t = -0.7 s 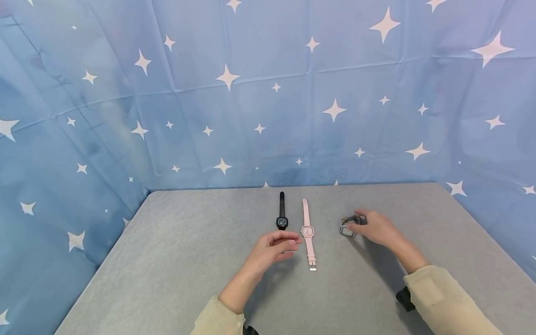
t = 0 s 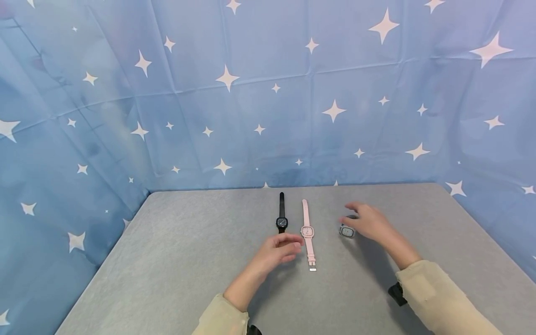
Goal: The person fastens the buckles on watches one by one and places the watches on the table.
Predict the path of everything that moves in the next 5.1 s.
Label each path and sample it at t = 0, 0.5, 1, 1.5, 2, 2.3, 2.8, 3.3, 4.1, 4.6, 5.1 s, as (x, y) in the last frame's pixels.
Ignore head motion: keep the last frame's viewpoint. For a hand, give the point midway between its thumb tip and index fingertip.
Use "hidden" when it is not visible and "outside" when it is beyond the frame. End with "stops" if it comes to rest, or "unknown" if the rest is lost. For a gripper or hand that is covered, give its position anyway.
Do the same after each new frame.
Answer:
left hand: (308, 243) (311, 246) (312, 246) (313, 249) (314, 253) (314, 253) (314, 253) (314, 254) (314, 253) (313, 252) (313, 248)
right hand: (348, 212) (340, 211) (332, 211) (324, 215) (320, 218) (318, 218) (317, 217) (316, 216) (316, 217) (316, 216) (322, 210)

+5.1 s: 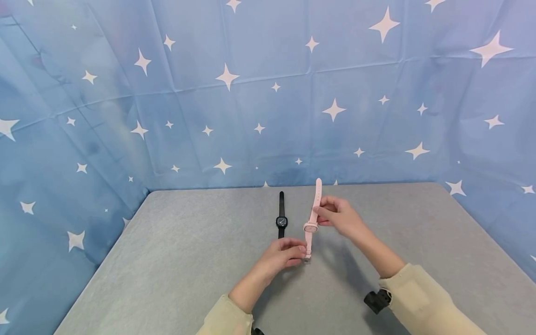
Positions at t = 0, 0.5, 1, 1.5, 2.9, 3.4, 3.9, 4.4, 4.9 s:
pink watch: (311, 227) (306, 228) (304, 232) (306, 236) (308, 234) (308, 235) stops
left hand: (313, 248) (310, 237) (297, 232) (292, 227) (283, 217) (284, 217) stops
right hand: (322, 210) (317, 213) (314, 218) (317, 214) (325, 212) (324, 216) (321, 218) stops

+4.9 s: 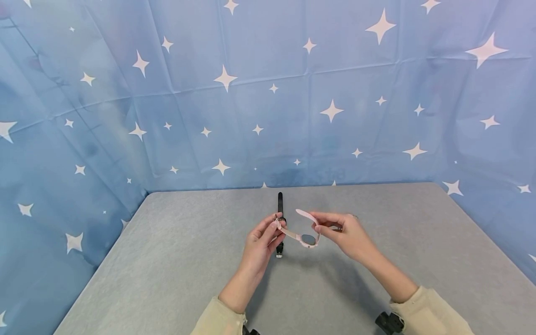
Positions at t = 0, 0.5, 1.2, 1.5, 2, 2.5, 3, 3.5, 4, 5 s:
pink watch: (307, 239) (307, 240) (308, 242) (308, 243) (308, 244) (309, 246) (309, 246) (309, 247) (308, 248) (307, 250)
left hand: (285, 219) (287, 220) (288, 220) (289, 221) (291, 223) (294, 224) (296, 225) (298, 226) stops
right hand: (318, 222) (318, 224) (317, 227) (316, 228) (316, 229) (315, 230) (315, 230) (315, 231) stops

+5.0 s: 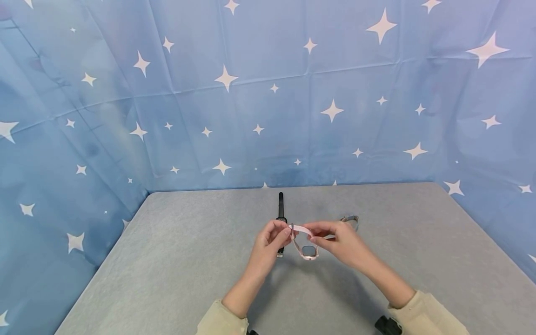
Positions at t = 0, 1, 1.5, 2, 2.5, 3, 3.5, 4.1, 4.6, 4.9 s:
right hand: (313, 234) (302, 238) (304, 240) (307, 241) (307, 242) (309, 242) stops

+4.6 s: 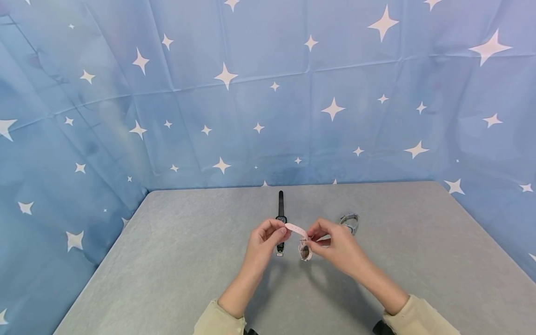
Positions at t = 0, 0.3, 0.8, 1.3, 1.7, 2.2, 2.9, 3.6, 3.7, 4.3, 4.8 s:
pink watch: (305, 249) (305, 250) (303, 253) (305, 256) (301, 258) (297, 260) stops
left hand: (293, 229) (295, 234) (304, 242) (309, 246) (311, 246) (309, 248) stops

